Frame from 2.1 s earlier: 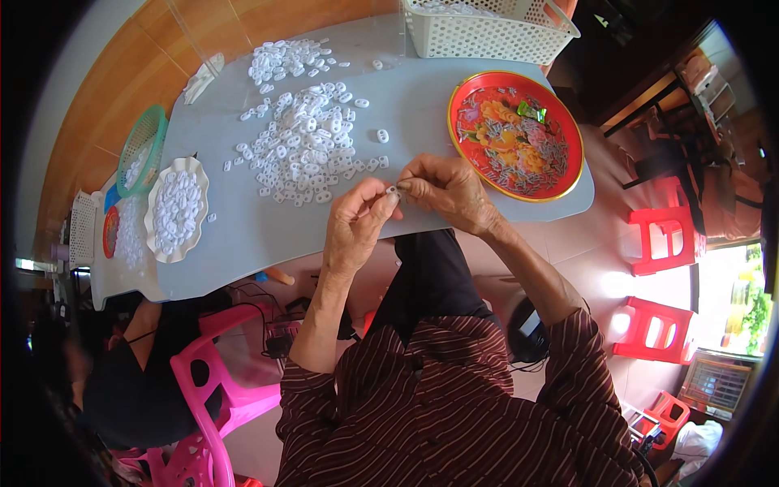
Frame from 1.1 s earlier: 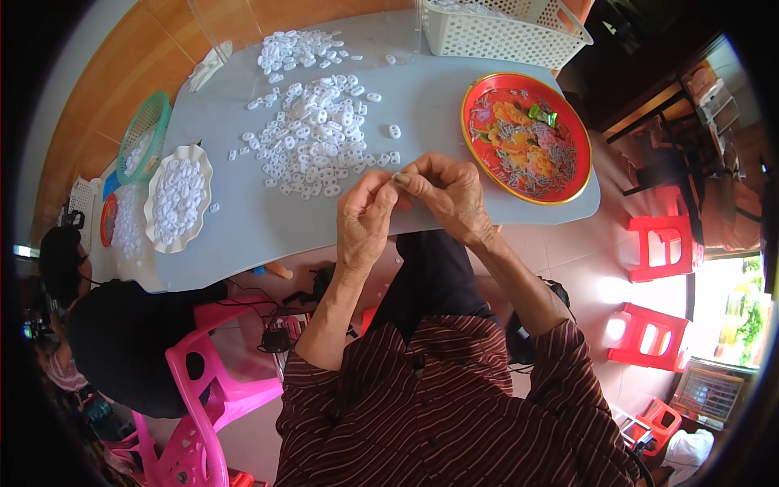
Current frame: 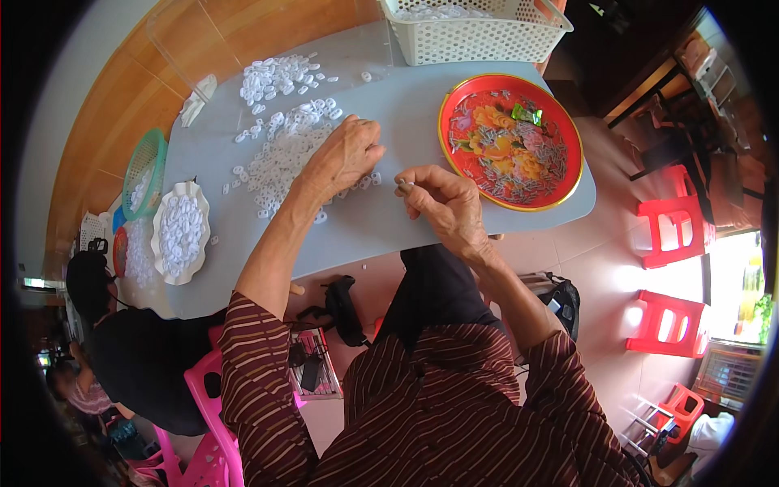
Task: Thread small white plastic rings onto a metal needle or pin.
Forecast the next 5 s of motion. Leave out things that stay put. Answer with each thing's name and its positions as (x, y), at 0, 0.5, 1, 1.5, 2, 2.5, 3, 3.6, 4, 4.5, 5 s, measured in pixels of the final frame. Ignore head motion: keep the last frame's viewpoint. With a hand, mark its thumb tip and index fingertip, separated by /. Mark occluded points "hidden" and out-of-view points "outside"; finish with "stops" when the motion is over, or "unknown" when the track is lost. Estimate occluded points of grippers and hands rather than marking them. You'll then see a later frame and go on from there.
white oval plastic ring cap: hidden (375, 164) (384, 158) (392, 154) (414, 150) (404, 138) (396, 167) (405, 172) (411, 173) (410, 172) (407, 185)
left hand: (376, 149)/(364, 146) (381, 145)/(381, 151) (397, 135)/(383, 136) (380, 155)/(372, 152) (399, 162)/(403, 149) (401, 140)/(401, 135) (389, 164)/(393, 157) (397, 167)/(395, 163) (402, 170)/(401, 164) (404, 166)/(399, 175) (398, 173)/(391, 188)
right hand: (407, 189)/(400, 183) (405, 183)/(401, 171) (410, 185)/(407, 179) (409, 190)/(404, 183) (415, 188)/(409, 177) (414, 187)/(413, 180) (412, 186)/(414, 175) (413, 189)/(414, 164) (415, 188)/(416, 162) (414, 187)/(414, 164) (398, 201)/(406, 181)

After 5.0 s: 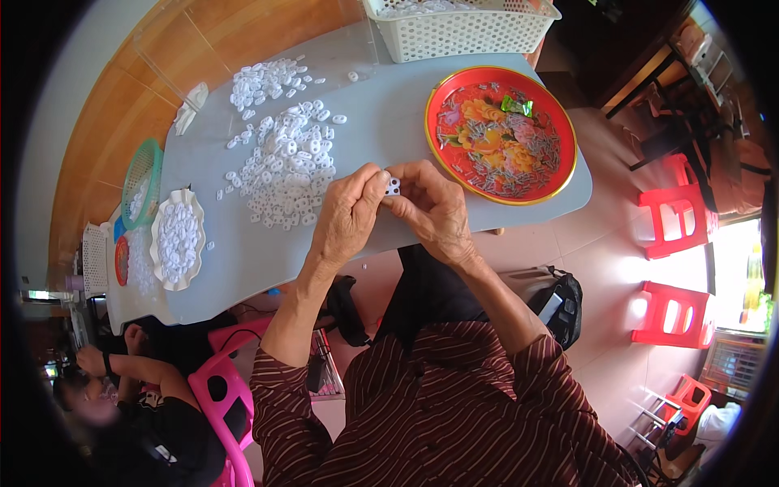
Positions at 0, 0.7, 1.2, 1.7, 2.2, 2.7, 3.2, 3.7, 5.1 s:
white plastic ring base: hidden hidden hidden hidden hidden hidden (340, 155) (355, 173) (367, 192)
left hand: (384, 172)/(378, 187) (381, 184)/(385, 204) (372, 189)/(377, 202) (385, 196)/(387, 203) (372, 200)/(381, 208) (362, 195)/(373, 199) (346, 184)/(362, 193) (351, 177)/(352, 175) (364, 197)/(368, 195)
right hand: (386, 200)/(393, 179) (389, 200)/(398, 194) (382, 209)/(376, 183) (396, 177)/(386, 174) outside (338, 124)/(328, 120) (350, 146)/(346, 143) (367, 171)/(363, 171) (458, 148)/(458, 135)

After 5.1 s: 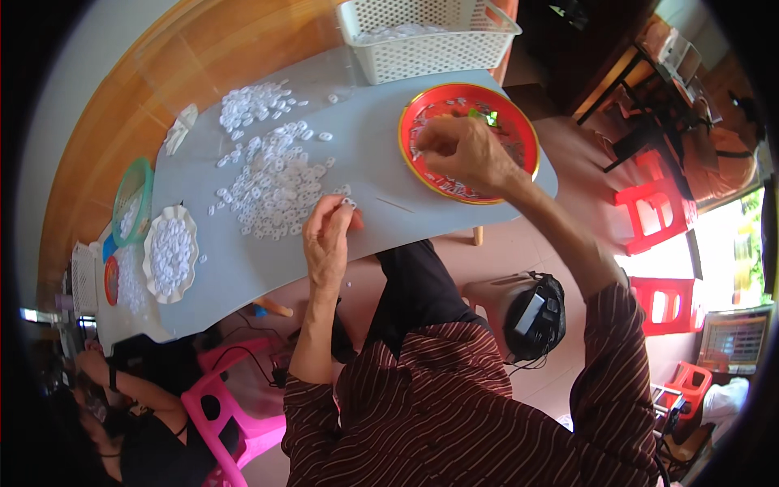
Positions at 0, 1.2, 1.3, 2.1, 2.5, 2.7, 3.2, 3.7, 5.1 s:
white oval plastic ring cap: (325, 136) (325, 136) (325, 136) (325, 136) (325, 136) (325, 136) (325, 136) (325, 136) (344, 181)
left hand: (346, 207)/(350, 205) (340, 216)/(341, 216) (339, 216)/(342, 216) (339, 217)/(343, 221) (340, 215)/(340, 216) (340, 214)/(340, 215) (338, 213)/(341, 213) (311, 151)/(312, 138) (336, 172)/(339, 169)
right hand: (428, 157)/(428, 146) (352, 204)/(345, 190) (352, 205)/(346, 194) (346, 200)/(353, 208) (343, 202)/(351, 206) (345, 196)/(354, 204) (344, 205)/(349, 207) (350, 204)/(353, 208) (357, 196)/(357, 175)

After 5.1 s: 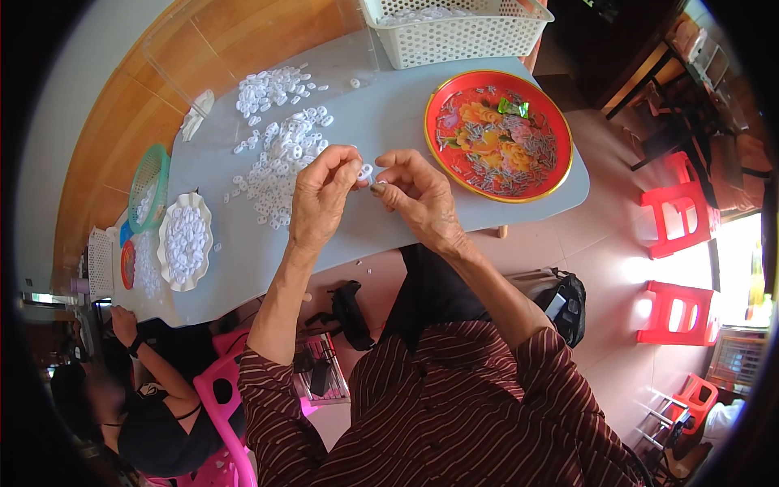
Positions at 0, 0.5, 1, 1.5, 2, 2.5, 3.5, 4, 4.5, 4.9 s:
white plastic ring base: (376, 186) (375, 188) (376, 189) (371, 191) (368, 203) (370, 207) hidden hidden hidden hidden
white oval plastic ring cap: (365, 172) (369, 172) (378, 179) (372, 183) (368, 197) (370, 203) hidden hidden hidden hidden
white plastic ring base: hidden hidden hidden hidden hidden hidden hidden hidden (351, 158) (358, 190)
left hand: (356, 162)/(360, 159) (361, 162)/(363, 162) (366, 169)/(367, 167) (362, 178)/(364, 188) (356, 190)/(354, 199) (357, 196)/(356, 206) (349, 198)/(350, 190) (337, 194)/(342, 185) (346, 191)/(353, 192) (352, 192)/(359, 191)
right hand: (378, 188)/(379, 166) (375, 191)/(380, 164) (379, 189)/(380, 166) (372, 196)/(371, 174) (366, 215)/(368, 189) (367, 216)/(375, 200) (435, 36)/(429, 36) (359, 145)/(354, 141) (359, 156)/(354, 149) (365, 186)/(358, 182)

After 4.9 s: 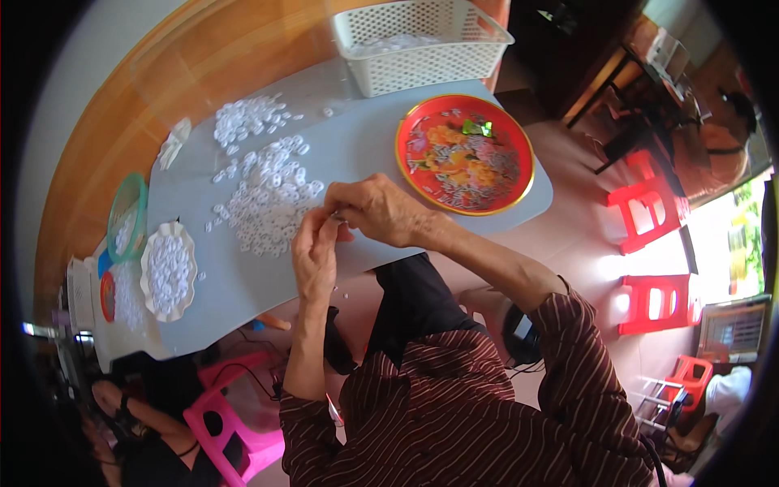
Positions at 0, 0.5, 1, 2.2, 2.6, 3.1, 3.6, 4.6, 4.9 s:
left hand: (332, 217)/(338, 215) (340, 222)/(341, 219) (339, 223)/(341, 218) (336, 223)/(340, 222) (340, 223)/(342, 222) (336, 221)/(337, 219) (329, 220)/(333, 216) (303, 183)/(302, 180) (318, 181)/(321, 181)
right hand: (344, 210)/(338, 206) (446, 151)/(445, 150) (446, 165)/(449, 153) (350, 210)/(346, 199) (350, 214)/(348, 211) (341, 206)/(348, 212) (332, 207)/(340, 216) (343, 208)/(335, 203) (344, 208)/(341, 196)

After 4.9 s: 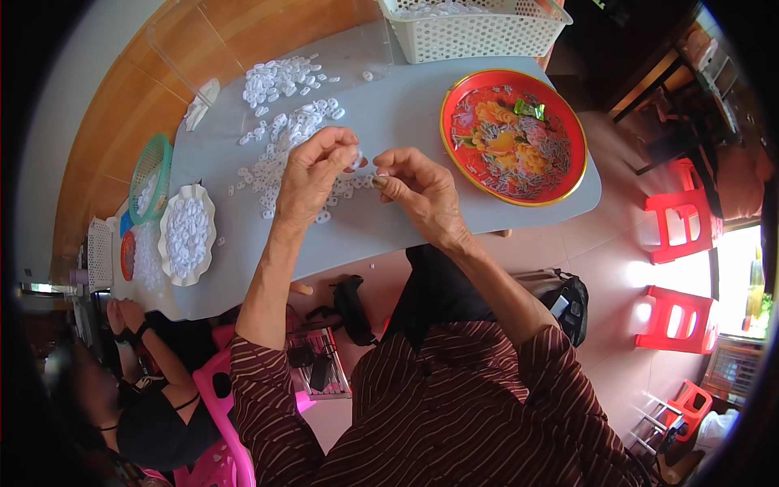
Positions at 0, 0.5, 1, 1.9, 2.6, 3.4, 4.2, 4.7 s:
white oval plastic ring cap: (357, 159) (368, 168) (375, 167) (375, 165) (374, 170) (370, 186) stops
left hand: (353, 148)/(356, 148) (366, 159)/(363, 158) (371, 158)/(367, 156) (365, 163)/(363, 174) (362, 166)/(360, 176) (356, 180)/(354, 192) (362, 177)/(363, 185) (362, 178)/(361, 186)

